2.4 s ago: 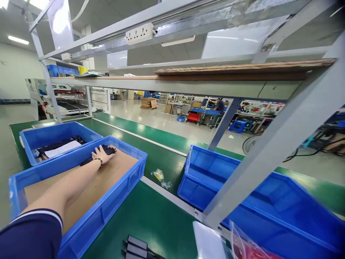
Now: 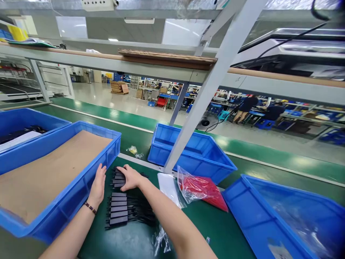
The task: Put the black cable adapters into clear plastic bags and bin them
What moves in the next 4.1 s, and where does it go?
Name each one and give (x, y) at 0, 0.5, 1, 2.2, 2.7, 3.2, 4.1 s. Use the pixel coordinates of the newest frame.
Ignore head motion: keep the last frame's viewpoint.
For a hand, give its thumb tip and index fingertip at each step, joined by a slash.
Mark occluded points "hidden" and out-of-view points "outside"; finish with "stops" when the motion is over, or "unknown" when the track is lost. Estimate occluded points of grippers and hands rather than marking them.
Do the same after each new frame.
bundle of black cable adapters: (126, 210) (126, 210) (132, 209) (123, 200) stops
pile of clear plastic strips: (161, 241) (161, 241) (161, 241) (161, 241) (161, 241) (161, 241) (167, 235)
clear bag of small red parts: (201, 189) (201, 189) (201, 189) (203, 184) (208, 187) stops
left hand: (101, 170)/(101, 164) (111, 171)/(111, 165) (127, 169)/(125, 166) (169, 214)/(176, 208) (166, 206)/(165, 212) (166, 205)/(162, 213) (168, 239)/(178, 220)
right hand: (123, 192)/(117, 167) (121, 170)/(124, 165) (105, 232)/(110, 201) (185, 183)/(182, 181) (191, 182)/(191, 183) (190, 183)/(190, 183) (205, 199)/(205, 200)

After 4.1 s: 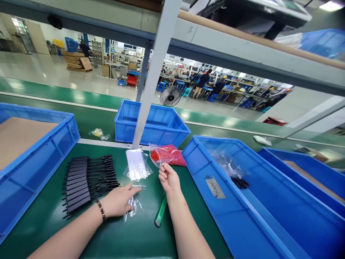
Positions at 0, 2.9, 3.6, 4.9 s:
pile of clear plastic strips: (132, 206) (100, 136) stops
left hand: (132, 210)/(141, 190) (104, 137)/(98, 129) (100, 130)/(99, 126) (100, 193)/(108, 185)
right hand: (163, 165)/(163, 166) (158, 165)/(156, 170) (158, 167)/(155, 169) (130, 177)/(131, 179)

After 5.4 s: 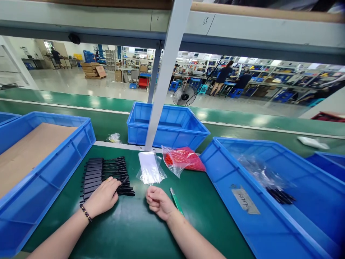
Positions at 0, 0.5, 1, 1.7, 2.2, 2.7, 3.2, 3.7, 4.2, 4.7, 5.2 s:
left hand: (116, 192)/(122, 188) (120, 190)/(119, 190) (131, 181)/(130, 179) (131, 180)/(126, 183) (130, 181)/(130, 181) (131, 180)/(132, 180) (130, 179)/(130, 179) (132, 180)/(129, 184) (132, 182)/(129, 185) (131, 181)/(133, 180) (130, 182)/(128, 182)
right hand: (150, 193)/(152, 194) (131, 178)/(133, 179) (135, 175)/(137, 175) (130, 179)/(132, 181) (129, 181)/(131, 183) (138, 173)/(137, 170) (133, 177)/(133, 179) (131, 180)/(132, 182) (130, 181)/(133, 184) (139, 171)/(140, 172) (133, 178)/(132, 179)

